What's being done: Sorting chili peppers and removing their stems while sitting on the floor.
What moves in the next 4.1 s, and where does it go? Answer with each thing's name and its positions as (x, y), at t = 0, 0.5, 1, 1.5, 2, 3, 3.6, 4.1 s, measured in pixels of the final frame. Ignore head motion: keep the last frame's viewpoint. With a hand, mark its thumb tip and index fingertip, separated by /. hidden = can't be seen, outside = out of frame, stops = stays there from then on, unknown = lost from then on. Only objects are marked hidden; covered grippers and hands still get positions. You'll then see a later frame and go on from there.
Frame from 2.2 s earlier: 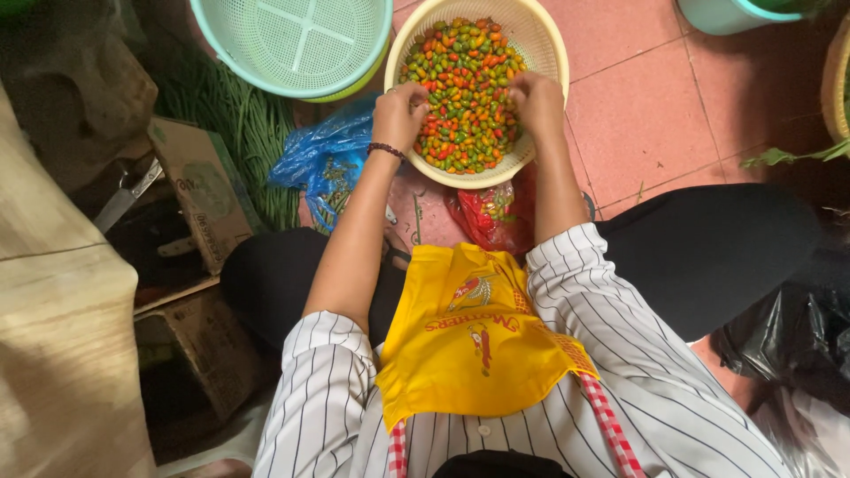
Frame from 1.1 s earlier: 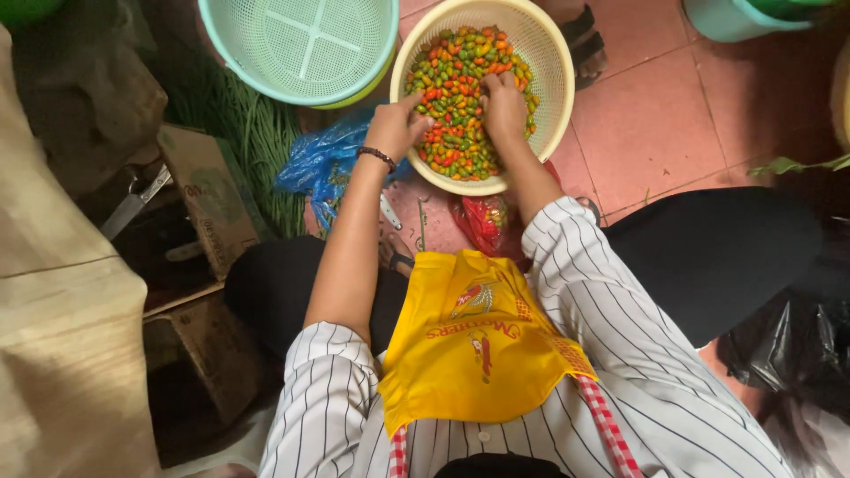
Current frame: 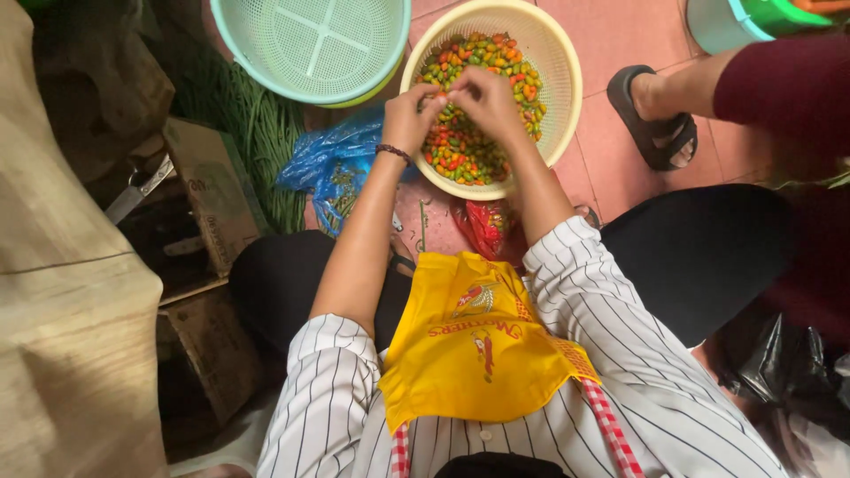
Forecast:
left hand: (441, 98)/(439, 91) (386, 134)/(372, 124) (408, 119)/(393, 108) (409, 116)/(399, 100) (407, 126)/(399, 104) (413, 133)/(400, 113) (437, 114)/(433, 105) (406, 123)/(409, 118)
right hand: (450, 95)/(456, 91) (465, 100)/(466, 90) (461, 98)/(469, 87) (486, 75)/(492, 65) (447, 92)/(449, 85) (448, 89)/(448, 87) (441, 118)/(444, 114) (443, 125)/(440, 115)

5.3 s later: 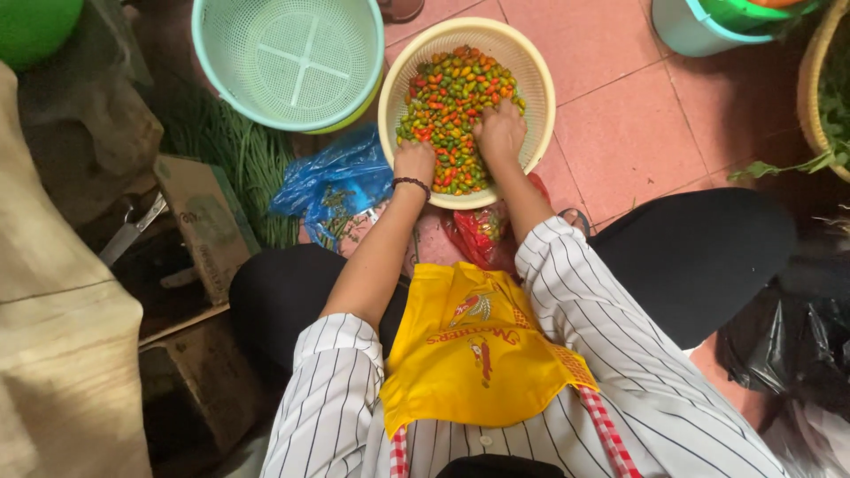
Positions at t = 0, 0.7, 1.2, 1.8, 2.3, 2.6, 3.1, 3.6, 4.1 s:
left hand: (423, 151)/(420, 152) (428, 132)/(426, 133) (429, 128)/(426, 141) (343, 174)/(331, 154) (402, 150)/(385, 147) (403, 154)/(390, 149) (410, 154)/(397, 149) (413, 156)/(402, 152) (412, 157)/(410, 170)
right hand: (477, 127)/(484, 120) (459, 115)/(461, 117) (437, 127)/(439, 121) (502, 101)/(506, 100) (492, 101)/(480, 107) (474, 42)/(479, 51) (435, 102)/(460, 92) (465, 88)/(462, 109) (495, 99)/(496, 93)

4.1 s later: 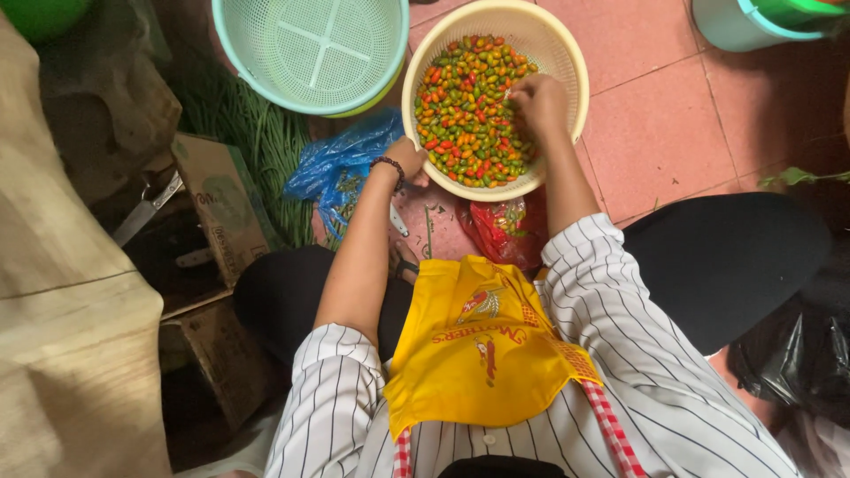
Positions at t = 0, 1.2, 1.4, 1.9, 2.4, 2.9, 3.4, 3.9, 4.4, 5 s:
left hand: (425, 151)/(423, 164) (379, 153)/(373, 151) (383, 164)/(372, 155) (452, 122)/(450, 106) (416, 100)/(417, 96) (411, 99)/(413, 97) (414, 107)/(413, 104) (422, 149)/(403, 144) (423, 132)/(414, 141) (434, 136)/(424, 136)
right hand: (513, 94)/(515, 89) (499, 102)/(501, 101) (496, 117)/(501, 107) (486, 100)/(493, 98) (502, 122)/(501, 110) (522, 108)/(520, 104) (508, 118)/(518, 115) (495, 101)/(497, 107) (514, 123)/(534, 123) (508, 85)/(463, 95)

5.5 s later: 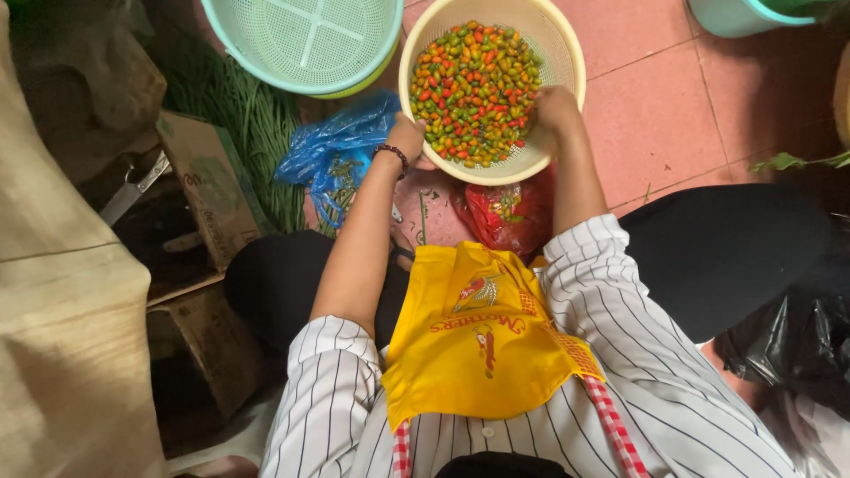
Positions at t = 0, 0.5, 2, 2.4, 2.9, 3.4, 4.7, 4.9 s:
left hand: (424, 119)/(413, 120) (425, 119)/(412, 121) (442, 88)/(444, 100) (412, 88)/(403, 54) (425, 92)/(421, 70) (367, 54)/(363, 45) (433, 77)/(433, 73) (424, 63)/(428, 46)
right hand: (537, 93)/(535, 95) (482, 118)/(496, 123) (456, 88)/(463, 86) (410, 135)/(415, 137) (484, 79)/(490, 72) (414, 122)/(409, 107) (455, 81)/(456, 80) (419, 123)/(413, 112)

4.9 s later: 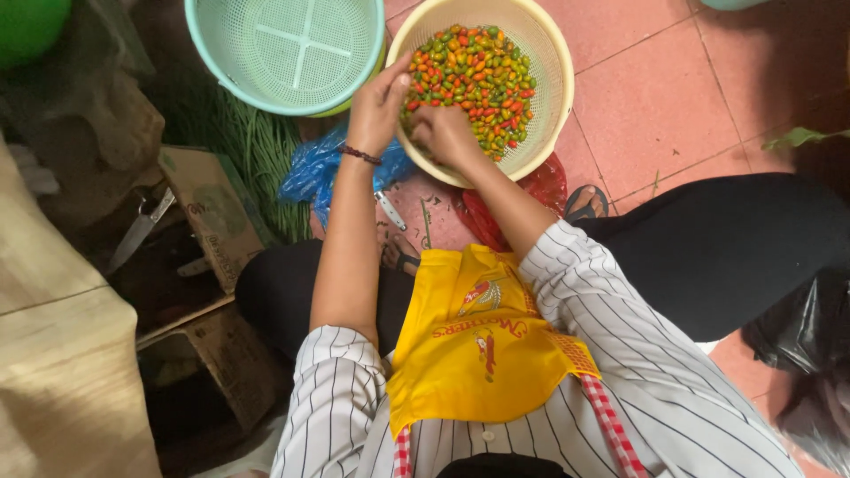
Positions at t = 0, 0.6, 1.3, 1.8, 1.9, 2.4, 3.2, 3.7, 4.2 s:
left hand: (406, 78)/(409, 60) (407, 96)/(406, 86) (434, 114)/(429, 100) (417, 105)/(412, 88) (420, 111)/(417, 94) (366, 99)/(367, 105) (415, 141)/(394, 117) stops
right hand: (409, 136)/(402, 126) (426, 139)/(431, 129) (451, 94)/(444, 100) (503, 135)/(506, 133) (499, 143)/(507, 137) (470, 112)/(469, 113) (505, 91)/(501, 82) (468, 105)/(472, 103) (511, 78)/(508, 68)

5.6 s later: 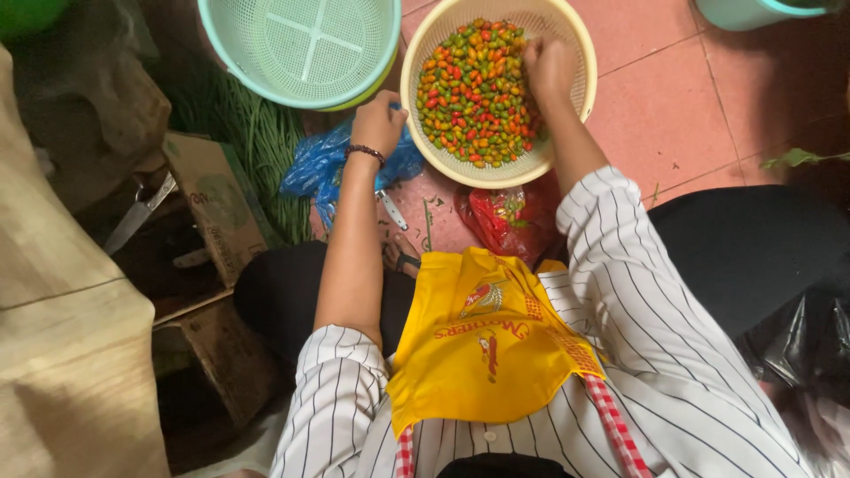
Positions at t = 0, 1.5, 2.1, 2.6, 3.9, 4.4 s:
left hand: (404, 111)/(396, 97) (430, 105)/(422, 70) (437, 112)/(436, 112) (435, 113)/(431, 96) (402, 104)/(398, 93) (438, 110)/(435, 101)
right hand: (532, 48)/(532, 51) (460, 140)/(460, 131) (454, 110)/(451, 118) (526, 46)/(525, 41) (471, 53)/(471, 54) (441, 100)/(447, 98)

